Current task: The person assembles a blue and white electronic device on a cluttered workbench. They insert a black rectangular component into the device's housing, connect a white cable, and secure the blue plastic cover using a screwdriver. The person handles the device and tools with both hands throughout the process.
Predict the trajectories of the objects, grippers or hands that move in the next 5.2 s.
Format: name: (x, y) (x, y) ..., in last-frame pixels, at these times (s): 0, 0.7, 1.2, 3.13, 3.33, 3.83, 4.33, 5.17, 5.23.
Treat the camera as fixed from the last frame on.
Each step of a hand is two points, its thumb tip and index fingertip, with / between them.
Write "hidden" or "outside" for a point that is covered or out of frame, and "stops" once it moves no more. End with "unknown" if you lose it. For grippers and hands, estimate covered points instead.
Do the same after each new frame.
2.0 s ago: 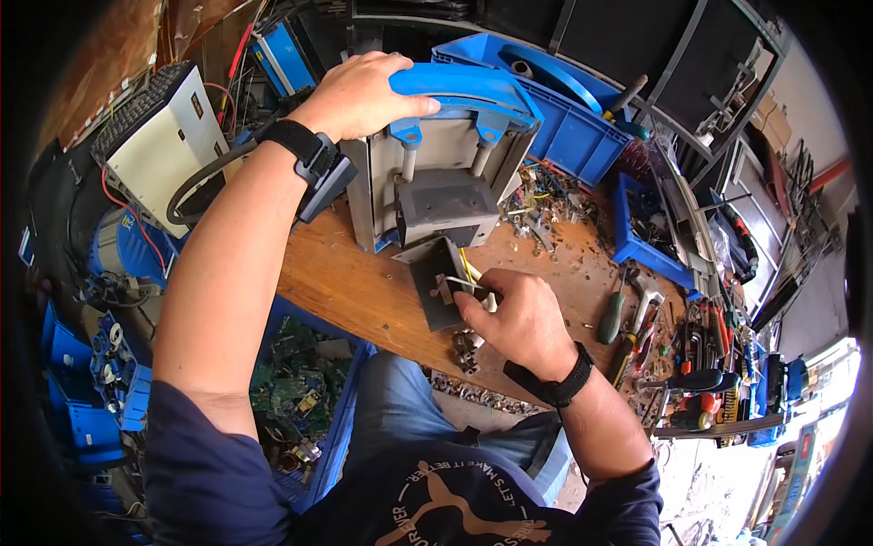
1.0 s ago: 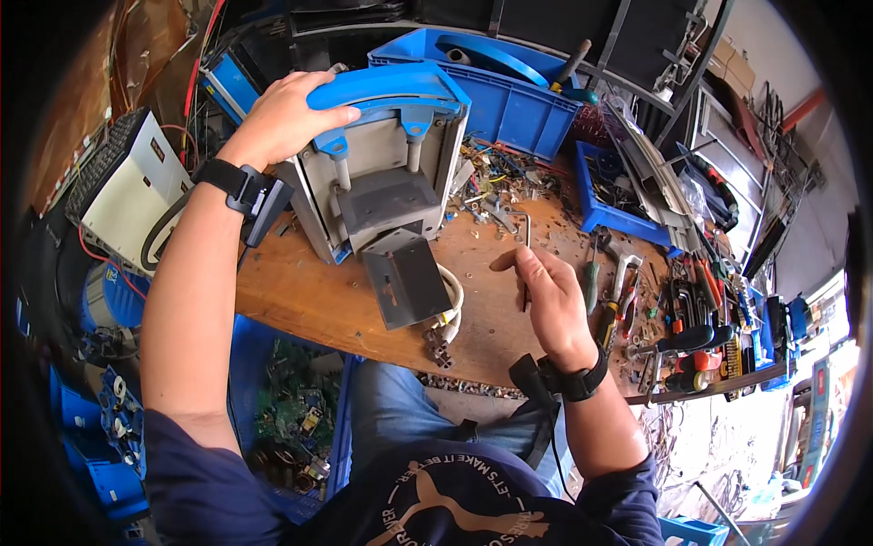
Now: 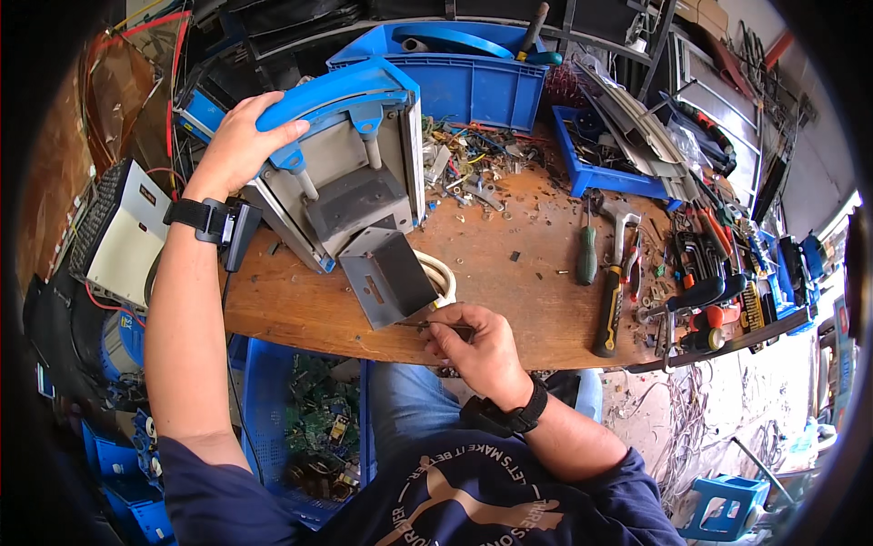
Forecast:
L-shaped hex key: (426, 325) (429, 319) (391, 314) (397, 302) stops
left hand: (302, 126)/(278, 97) (248, 114)/(226, 96) (362, 327)/(371, 323) (372, 293)/(359, 326) (374, 294)/(361, 327) (377, 298)/(364, 324) (376, 300)/(369, 318) (380, 292)/(373, 317) (379, 292)/(372, 318)
right hand: (435, 328)/(429, 321) (457, 317)/(442, 314) (426, 324)/(417, 321) (416, 315)/(412, 336) unknown

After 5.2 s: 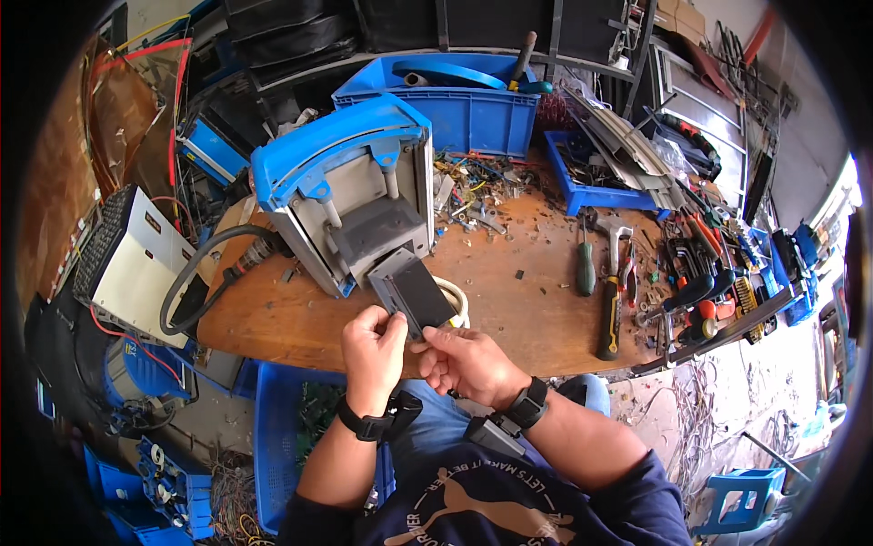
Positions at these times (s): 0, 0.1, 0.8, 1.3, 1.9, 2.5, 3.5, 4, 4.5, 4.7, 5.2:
black metal bracket: (409, 292) (410, 291) (407, 287) (410, 294) (407, 291) (409, 290) (421, 296) (487, 261) (486, 260) (486, 272) (511, 286)
L-shaped hex key: (415, 325) (414, 325) (420, 330) (424, 333) (417, 328) hidden hidden hidden (569, 270) (579, 286) (591, 286)
left hand: (399, 312)/(394, 336) (399, 312)/(393, 336) (399, 313)/(395, 333) (393, 313)/(391, 335) (395, 311)/(390, 335) (397, 312)/(392, 334) (407, 320)/(403, 337) (461, 270)/(453, 286) (466, 267)/(458, 283) (468, 271)/(457, 277) (486, 281)/(471, 286)
right hand: (423, 336)/(420, 350) (424, 334)/(421, 349) (431, 349)/(438, 348) (437, 342)/(452, 345) (425, 343)/(437, 351) (430, 337)/(433, 357) (449, 362)/(456, 356) (501, 331)/(507, 329) (558, 289)/(547, 304) (564, 302)/(559, 312) (576, 305)/(577, 308)

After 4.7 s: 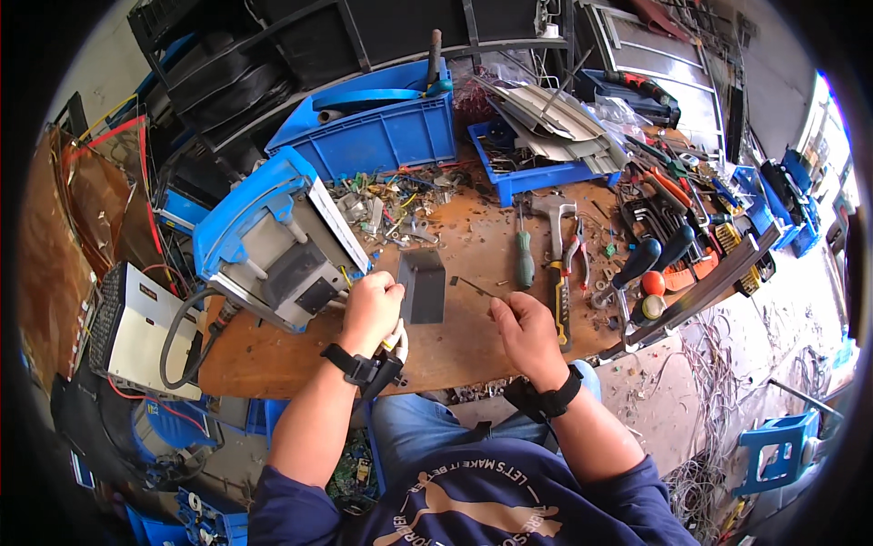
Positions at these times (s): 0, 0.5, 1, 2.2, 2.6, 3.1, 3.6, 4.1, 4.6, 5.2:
black metal bracket: (421, 285) (444, 295) (440, 317) (430, 307) (445, 304) (429, 296) (447, 313) (474, 211) (485, 212) (485, 212)
L-shaped hex key: (479, 289) (494, 287) (491, 299) hidden (492, 279) (504, 307) stops
left hand: (401, 288)/(393, 296) (415, 296)/(402, 303) (416, 309)/(406, 314) (415, 324)/(401, 324) (413, 302)/(410, 303) (400, 279)/(392, 309) (421, 298)/(414, 328) (344, 375)/(346, 371) (354, 386)/(354, 383) (340, 374)/(339, 372)
right hand: (494, 302)/(495, 312) (510, 302)/(514, 304) (507, 304)/(513, 307) (458, 294)/(464, 292) (507, 294)/(509, 294) (506, 338)/(516, 334) (484, 315)/(493, 321) (495, 225)/(503, 227) (457, 329)/(464, 332) (445, 277)/(448, 273)

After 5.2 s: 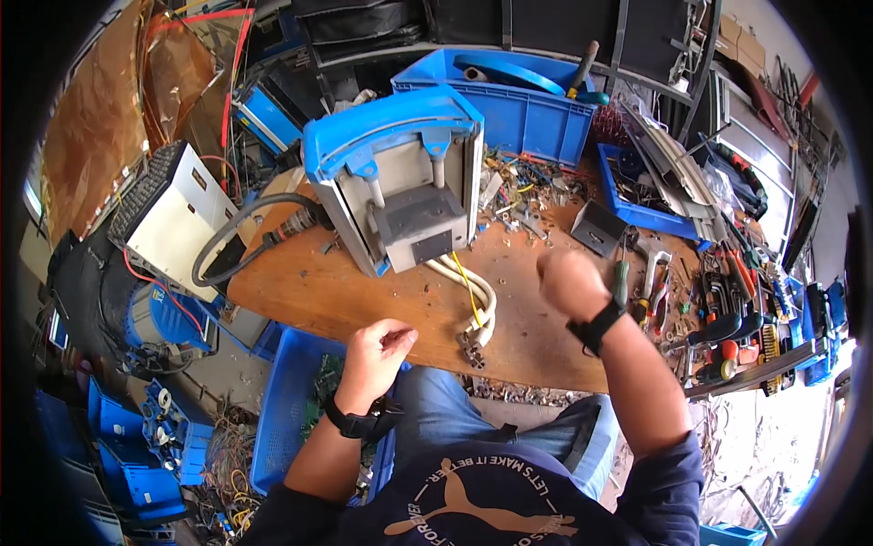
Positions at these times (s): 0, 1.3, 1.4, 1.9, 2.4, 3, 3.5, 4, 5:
left hand: (413, 334)/(410, 331) (415, 226)/(431, 235) (415, 224)/(432, 234) (410, 225)/(424, 233) (400, 229)/(423, 242) (324, 139)/(307, 124) (347, 151)/(345, 122) (346, 149)/(342, 127) (342, 149)/(335, 125)
right hand: (546, 276)/(549, 273) (574, 375)/(571, 367) (574, 374)/(571, 367) (474, 237)/(500, 194) (442, 222)/(452, 205) (429, 224)/(440, 219) (426, 222)/(450, 217) (535, 367)/(540, 343) (543, 381)/(550, 369)

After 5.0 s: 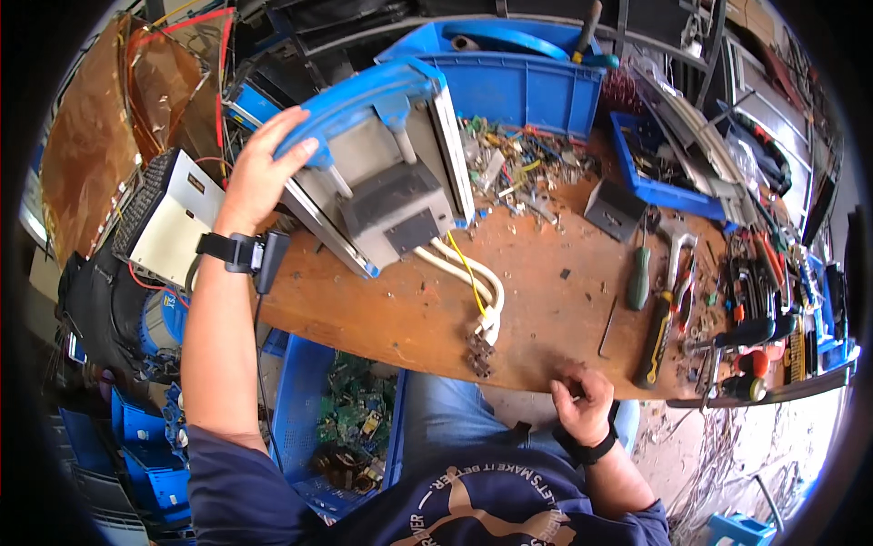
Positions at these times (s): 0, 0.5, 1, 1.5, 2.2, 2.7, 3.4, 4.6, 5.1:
blue and white electronic device: (375, 167) (362, 167) (346, 163) (340, 165) (337, 170) (338, 175) (348, 175) stops
left hand: (310, 142)/(303, 117) (281, 128)/(286, 109) (266, 125)/(273, 107) (258, 118)/(270, 106) (256, 128)/(259, 110) (263, 137)/(261, 115) (275, 141)/(273, 116) stops
right hand: (553, 386)/(561, 373) (544, 391)/(557, 377) (542, 399)/(552, 382) (537, 402)/(547, 383) (535, 413)/(543, 400) (542, 406)/(549, 390) stops

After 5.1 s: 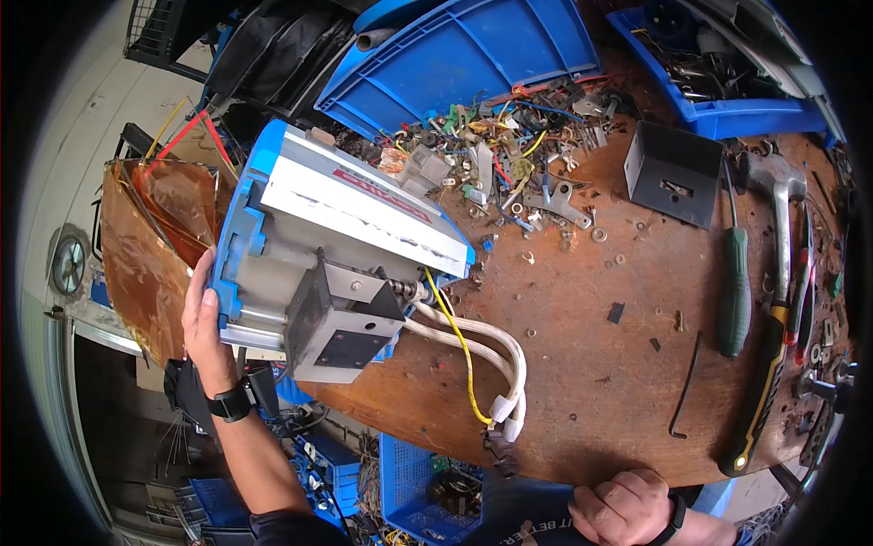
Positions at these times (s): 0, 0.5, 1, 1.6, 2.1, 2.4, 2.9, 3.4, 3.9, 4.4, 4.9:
blue and white electronic device: (330, 251) (329, 253) (330, 255) (321, 250) (316, 252) (316, 252) (308, 260) (309, 268) (320, 265) (329, 252) (333, 246)
left hand: (208, 290)/(209, 252) (209, 289)/(208, 251) (212, 286)/(212, 250) (223, 287)/(219, 252) (233, 281)/(227, 249) (235, 277)/(228, 247) (238, 271)/(227, 242) (236, 265)/(228, 236) (240, 256)/(233, 226) (236, 251)/(233, 225) (222, 251)/(223, 224)
right hand: (582, 503)/(584, 491) (582, 501)/(582, 488) (584, 497)/(584, 484) (587, 492)/(585, 480) (589, 487)/(587, 478) (592, 484)/(593, 476) (603, 478)/(604, 470) (608, 472)/(611, 465) (609, 466)/(614, 456) (590, 469)/(601, 458) (582, 472)/(599, 465)

